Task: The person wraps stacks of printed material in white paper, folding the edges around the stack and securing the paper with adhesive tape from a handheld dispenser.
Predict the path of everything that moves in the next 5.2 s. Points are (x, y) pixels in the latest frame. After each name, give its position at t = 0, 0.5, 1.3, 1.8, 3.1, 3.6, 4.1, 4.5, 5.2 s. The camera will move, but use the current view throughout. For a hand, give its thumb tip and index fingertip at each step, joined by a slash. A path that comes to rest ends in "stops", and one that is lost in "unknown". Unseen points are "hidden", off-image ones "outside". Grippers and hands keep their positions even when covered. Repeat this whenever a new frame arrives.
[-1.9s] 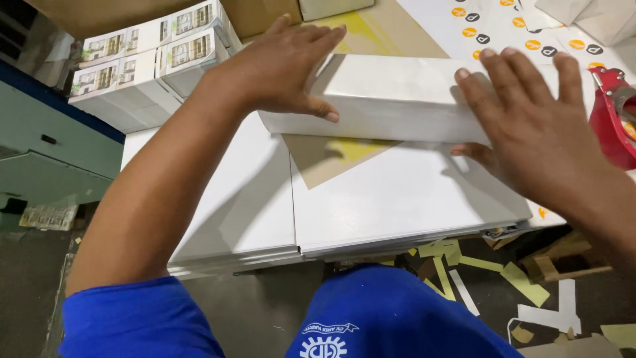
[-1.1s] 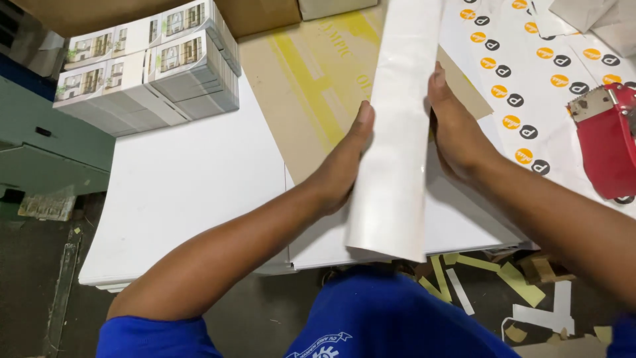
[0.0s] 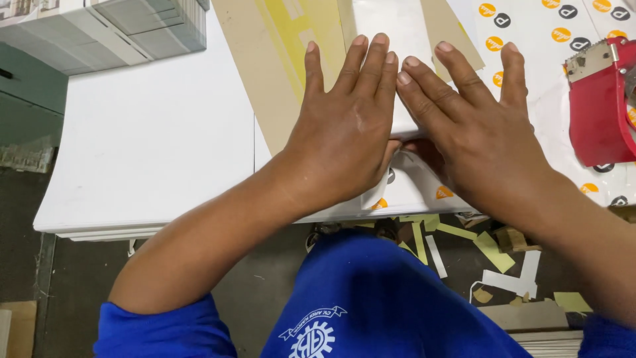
long white paper-wrapped stack: (393, 50) (403, 53) (401, 58) (424, 62) (402, 54) (414, 35) (406, 45) (409, 50) (398, 42)
left hand: (395, 144)/(388, 57) (386, 137)/(375, 142) (377, 169)/(376, 184) (418, 144)/(419, 76) (414, 137)/(460, 114) (425, 145)/(448, 105) (411, 126)/(475, 82) (409, 130)/(472, 81) (395, 128)/(462, 69)
right hand: (417, 144)/(401, 79) (412, 135)/(417, 87) (414, 137)/(420, 87) (416, 147)/(435, 87) (428, 196)/(472, 199) (396, 170)/(402, 172) (437, 197)/(426, 173) (414, 221)/(394, 182) (439, 186)/(414, 149)

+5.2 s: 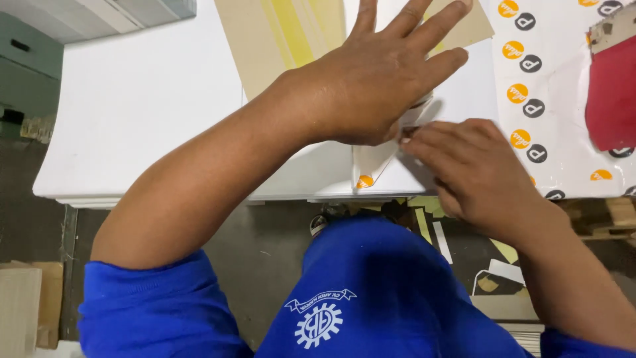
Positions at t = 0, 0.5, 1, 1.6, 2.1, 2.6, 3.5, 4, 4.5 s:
long white paper-wrapped stack: (388, 20) (386, 20) (385, 29) (392, 41) (398, 37) (389, 39) (399, 43) (400, 41) (376, 29)
left hand: (387, 114)/(459, 48) (397, 127)/(458, 45) (390, 124)/(461, 40) (378, 151)/(360, 167) (387, 155)/(375, 169) (408, 136)/(392, 146) (360, 183)/(411, 130) (366, 151)/(407, 107) (409, 132)/(425, 95)
right hand: (433, 176)/(405, 137) (413, 182)/(384, 142) (412, 168)/(388, 142) (409, 159)/(384, 120) (421, 159)/(391, 121) (407, 166)/(397, 161) (404, 174)/(418, 143) (388, 172)/(424, 140) (403, 144)/(437, 134)

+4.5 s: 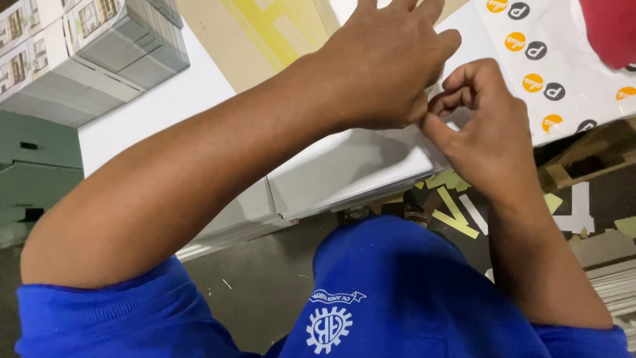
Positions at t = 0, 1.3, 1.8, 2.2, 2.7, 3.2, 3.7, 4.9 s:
long white paper-wrapped stack: (363, 15) (359, 16) (385, 18) (386, 18) (377, 16) (376, 54) (389, 60) (414, 84)
left hand: (423, 99)/(427, 59) (400, 88)/(423, 60) (403, 102)/(422, 51) (402, 89)/(422, 51) (401, 89)/(420, 52) (422, 137)/(460, 77) (406, 125)/(408, 70) (405, 172)/(411, 99)
right hand: (419, 114)/(450, 93) (460, 101)/(464, 98) (400, 157)/(417, 133) (418, 135)/(417, 130) (414, 132)/(409, 126) (422, 162)/(427, 168) (413, 144)/(447, 86) (422, 167)/(443, 89)

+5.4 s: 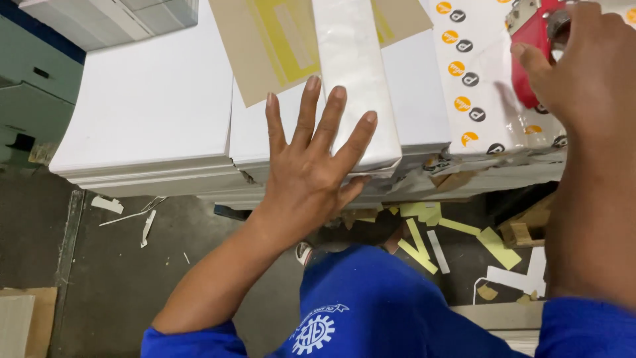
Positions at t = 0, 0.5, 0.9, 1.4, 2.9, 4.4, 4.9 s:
long white paper-wrapped stack: (350, 65) (312, 90) (332, 109) (334, 104) (351, 127) stops
red handheld tape dispenser: (542, 55) (537, 196) (397, 255) (391, 239) (414, 242) (387, 253) (400, 248)
left hand: (364, 184)/(377, 117) (361, 168)/(367, 108) (366, 170)/(374, 112) (365, 169)/(379, 113) (401, 240)/(411, 227) (402, 248)/(430, 227) (410, 200)/(469, 151)
right hand: (537, 52)/(579, 23) (549, 226)/(582, 181) (404, 229)/(370, 224) (380, 211)/(372, 201) (411, 217)/(411, 177) (391, 244)/(393, 189) (392, 240)/(390, 188)

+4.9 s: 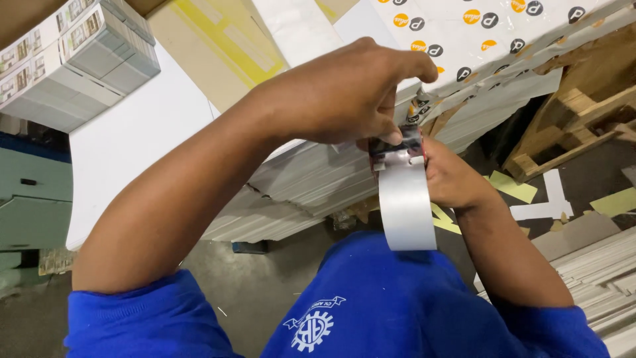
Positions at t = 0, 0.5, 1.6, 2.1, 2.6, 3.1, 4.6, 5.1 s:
long white paper-wrapped stack: (303, 30) (303, 30) (325, 64) (329, 16) (322, 27) (312, 55) (331, 78) (331, 78)
red handheld tape dispenser: (403, 189) (412, 195) (406, 195) (371, 202) (377, 201) (406, 175) hidden hidden
left hand: (395, 136)/(429, 75) (340, 147)/(354, 66) (360, 139)/(348, 79) (351, 143)/(341, 92) (356, 143)/(344, 96) (348, 141)/(344, 84) (352, 144)/(342, 150) (388, 173)/(385, 156)
right hand: (396, 190)/(378, 147) (396, 188)/(374, 143) (395, 163)/(377, 177) (364, 195)/(353, 176) (378, 203)/(365, 178) (414, 162)/(373, 151) unknown

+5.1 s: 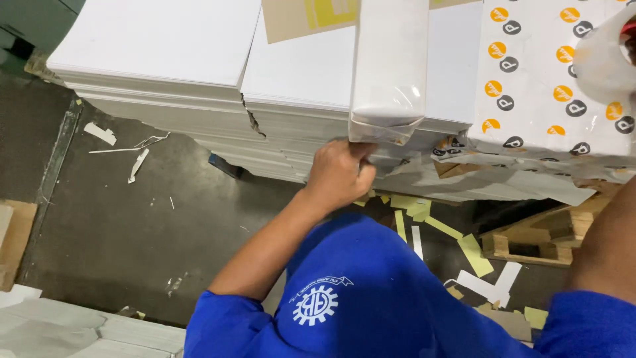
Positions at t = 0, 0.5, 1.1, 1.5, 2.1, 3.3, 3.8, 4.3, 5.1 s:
long white paper-wrapped stack: (392, 50) (392, 50) outside outside outside outside outside outside outside
left hand: (371, 170)/(380, 154) (282, 136)/(293, 123) outside outside outside outside outside outside outside

